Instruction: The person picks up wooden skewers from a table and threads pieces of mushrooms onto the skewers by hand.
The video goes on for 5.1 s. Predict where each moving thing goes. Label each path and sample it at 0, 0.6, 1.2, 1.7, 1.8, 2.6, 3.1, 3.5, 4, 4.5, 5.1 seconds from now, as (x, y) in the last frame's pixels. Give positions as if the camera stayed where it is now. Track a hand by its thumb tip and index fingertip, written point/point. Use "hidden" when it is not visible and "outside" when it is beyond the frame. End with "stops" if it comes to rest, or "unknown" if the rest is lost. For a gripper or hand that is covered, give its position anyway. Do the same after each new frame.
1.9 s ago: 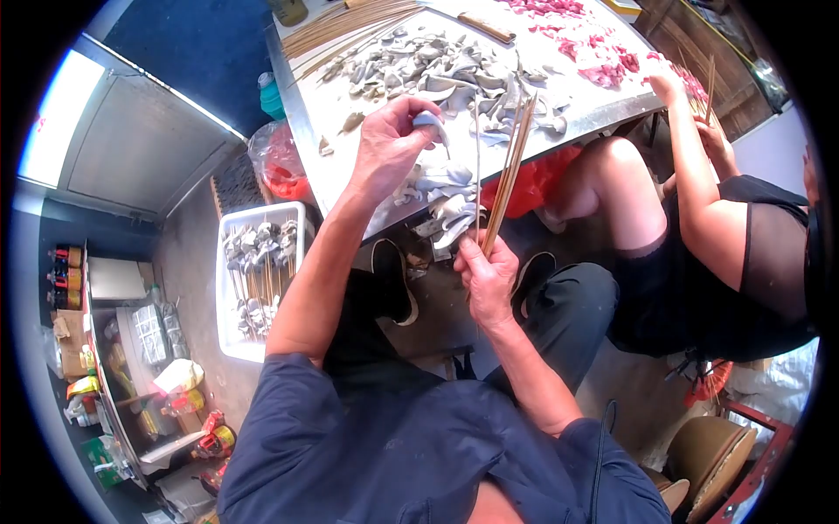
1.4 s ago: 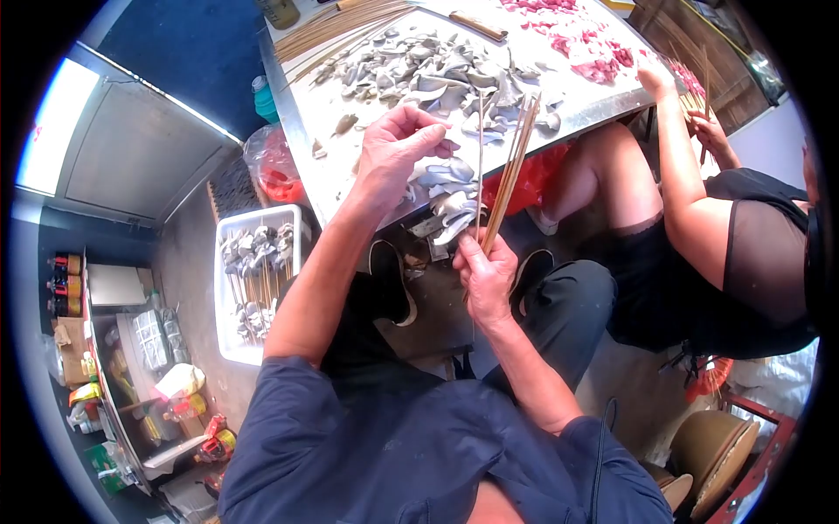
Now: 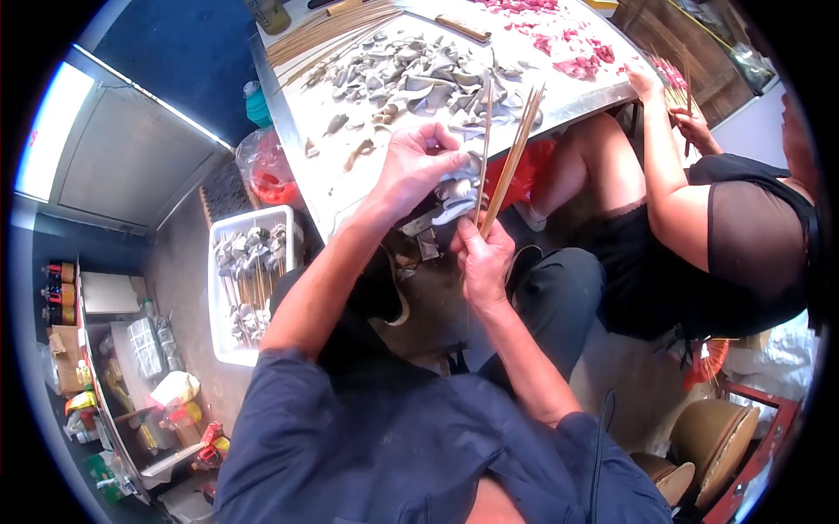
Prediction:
bundle of wooden skewers: (509, 170) (491, 188) (477, 240) (490, 258) (479, 260) (470, 253) (470, 255) (470, 255) (469, 254) (479, 247) (477, 257)
pair of mushroom-loaded skewers: (458, 203) (461, 164) (370, 198) (362, 208) (364, 208) (369, 200) (352, 198) (352, 202) (362, 200) (387, 209) (361, 200)
left hand: (466, 157)/(459, 150) (416, 162)/(410, 149) (355, 181)/(358, 159) (356, 197)/(354, 171) (359, 197)/(358, 169) (363, 201)/(359, 174) (346, 196)/(339, 169) (341, 195)/(335, 168) (356, 201)/(351, 173) (387, 224)/(378, 184) (364, 208)/(354, 177)
right hand: (465, 220)/(459, 220) (483, 240)/(480, 224) (460, 293)/(449, 288) (469, 313)/(460, 308) (462, 315)/(450, 312) (445, 315)/(439, 309) (447, 315)/(446, 311) (448, 316)/(446, 313) (448, 315)/(446, 312) (448, 308)/(446, 305) (449, 316)/(447, 315)

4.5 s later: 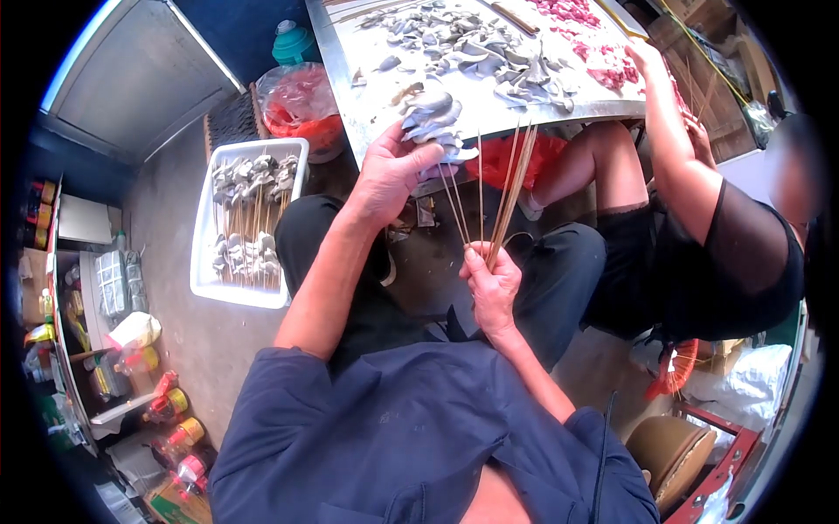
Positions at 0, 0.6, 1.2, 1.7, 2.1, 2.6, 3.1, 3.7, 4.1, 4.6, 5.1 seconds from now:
bundle of wooden skewers: (510, 199) (507, 208) (506, 210) (507, 211) (513, 208) (511, 211) (530, 207) (512, 217) (512, 225) (518, 225) (497, 195)
pair of mushroom-loaded skewers: (438, 141) (415, 128) (418, 130) (434, 136) (448, 145) (454, 157) (462, 153) (451, 174) (461, 190) (467, 207) (469, 218)
left hand: (442, 150)/(437, 116) (422, 132)/(415, 104) (427, 136)/(417, 106) (440, 150)/(435, 118) (453, 153)/(450, 122) (452, 149)/(456, 132) (440, 129)/(444, 116) (437, 138)/(442, 132) (449, 158)/(453, 154) (462, 176)/(465, 174) (463, 182)/(468, 179)
right hand: (470, 252)/(467, 250) (470, 261)/(467, 260) (471, 263)/(467, 263) (472, 264)/(468, 263) (473, 260)/(471, 257) (470, 262)/(467, 260) (484, 255)/(480, 252) (478, 267)/(476, 264) (476, 271)/(475, 266) (475, 269)/(473, 266) (473, 244)/(470, 244)

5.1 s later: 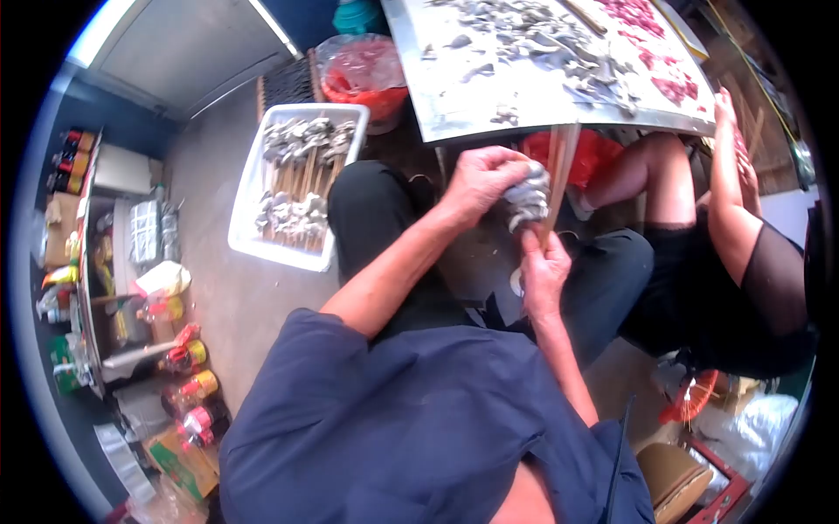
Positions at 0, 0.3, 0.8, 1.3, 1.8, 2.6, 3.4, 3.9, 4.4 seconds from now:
bundle of wooden skewers: (557, 186) (569, 194) (519, 197) (492, 202) (491, 205) (482, 203) (616, 100) (580, 111) (570, 112)
pair of mushroom-loaded skewers: (528, 204) (528, 222) (381, 125) (253, 204) (259, 211) hidden hidden hidden hidden
grey mushroom piece: hidden hidden hidden hidden hidden hidden (544, 43) (525, 29) (554, 43)
left hand: (528, 168)/(531, 166) (532, 194)/(534, 196) (341, 91)/(339, 79) (235, 211)/(237, 204) (257, 225)/(258, 220) (294, 144)/(286, 135) (542, 49)/(547, 43) (533, 19)/(532, 19) (552, 33)/(558, 38)
right hand: (528, 232)/(524, 232) (526, 234)/(524, 234) (497, 248)/(487, 249) (479, 252)/(472, 257) (480, 255)/(474, 259) (487, 258)/(476, 252) (600, 137)/(587, 127) (574, 153)/(563, 147) (564, 154)/(553, 152)

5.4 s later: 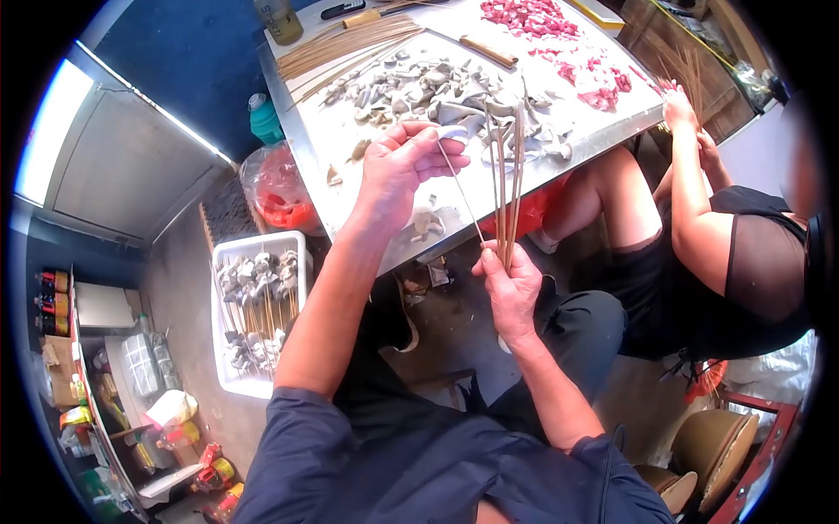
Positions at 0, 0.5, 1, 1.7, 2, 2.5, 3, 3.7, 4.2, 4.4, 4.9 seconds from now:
bundle of wooden skewers: (507, 199) (535, 199) (530, 202) (513, 200) (513, 199) (515, 198) (517, 198) (533, 202) (530, 207) (523, 207) (554, 205)
single wooden skewer: (460, 190) (488, 181) (487, 184) (468, 188) (466, 187) (472, 187) (473, 184) (492, 187) (490, 187) (482, 189) (516, 182)
grey mushroom piece: (450, 132) (480, 168) hidden hidden hidden hidden hidden hidden hidden hidden hidden
grey mushroom piece: hidden hidden (369, 99) (423, 115) (445, 124) (456, 127) (457, 118) (485, 166) hidden hidden hidden
grey mushroom piece: hidden hidden hidden hidden hidden hidden hidden hidden hidden (411, 141) (479, 149)
left hand: (430, 130)/(437, 129) (476, 156)/(476, 157) (375, 97)/(371, 95) (419, 106)/(417, 96) (442, 118)/(441, 112) (451, 124)/(456, 116) (448, 116)/(455, 118) (472, 181)/(470, 168) (428, 168)/(428, 166) (413, 135)/(411, 133) (485, 150)/(491, 138)
right hand: (487, 252)/(482, 248) (502, 242)/(497, 238) (502, 242)/(496, 241) (488, 245)/(483, 244) (488, 247)/(483, 245) (490, 246)/(485, 244) (491, 246)/(486, 243) (504, 240)/(497, 238) (501, 243)/(493, 239) (496, 246)/(490, 245) (520, 240)/(514, 236)

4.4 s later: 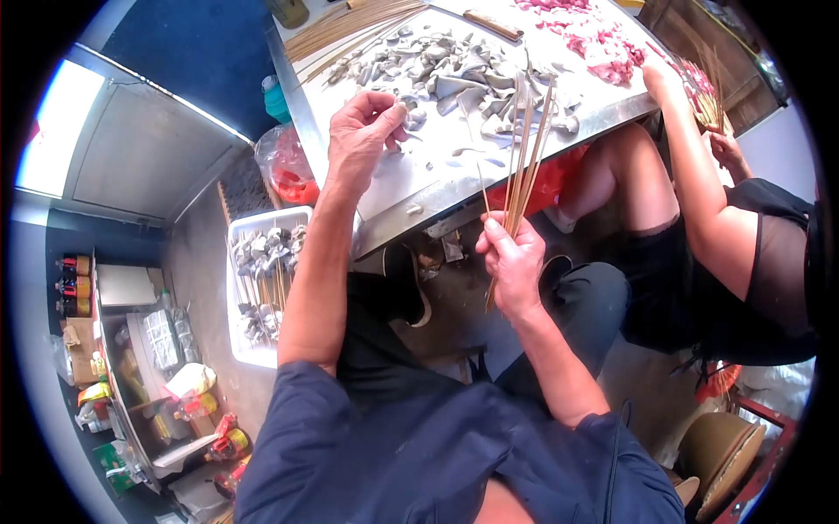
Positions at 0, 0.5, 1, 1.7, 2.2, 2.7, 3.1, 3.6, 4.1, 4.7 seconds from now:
bundle of wooden skewers: (520, 181) (554, 179) (568, 184) (519, 182) (517, 183) (521, 182) (521, 182) (563, 183) (555, 184) (517, 182)
single wooden skewer: (477, 162) (513, 155) (531, 156) (475, 171) (472, 171) (475, 169) (477, 170) (524, 156) (512, 159) (470, 168)
grey mushroom piece: (404, 115) (475, 121) (473, 98) (445, 107) (434, 101) (458, 107) (462, 113) (507, 130) hidden hidden
grey mushroom piece: hidden hidden hidden hidden hidden hidden hidden hidden (465, 109) (445, 106)
left hand: (404, 110)/(404, 107) (480, 123)/(487, 110) (471, 100)/(472, 101) (440, 103)/(439, 93) (433, 98)/(437, 89) (438, 98)/(449, 92) (452, 110)/(447, 108) (490, 129)/(499, 119) (469, 107)/(465, 100) (437, 100)/(437, 95)
right hand: (491, 221)/(486, 219) (517, 216)/(511, 210) (532, 217)/(526, 211) (492, 227)/(487, 225) (490, 228)/(484, 226) (493, 227)/(487, 225) (493, 228)/(488, 226) (526, 215)/(520, 210) (518, 220)/(512, 218) (489, 229)/(484, 227)

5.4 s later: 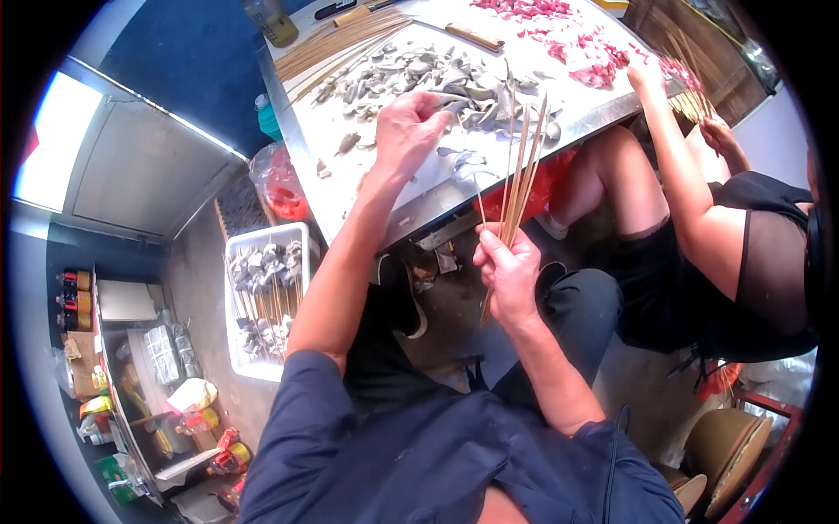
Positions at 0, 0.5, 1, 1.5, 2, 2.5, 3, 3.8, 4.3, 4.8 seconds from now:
grey mushroom piece: (448, 105) (431, 119) (438, 120) (459, 147) (469, 144) (461, 149) (454, 148) (461, 153) hidden hidden
grey mushroom piece: hidden hidden hidden hidden (418, 87) (396, 107) (437, 120) (447, 135) (479, 166) hidden
left hand: (448, 114)/(439, 109) (428, 113)/(428, 109) (433, 122)/(431, 114) (436, 144)/(449, 137) (414, 92)/(426, 82) (393, 95)/(394, 91) (431, 116)/(434, 110) (438, 133)/(445, 129) (480, 161)/(473, 154) (427, 111)/(429, 104)

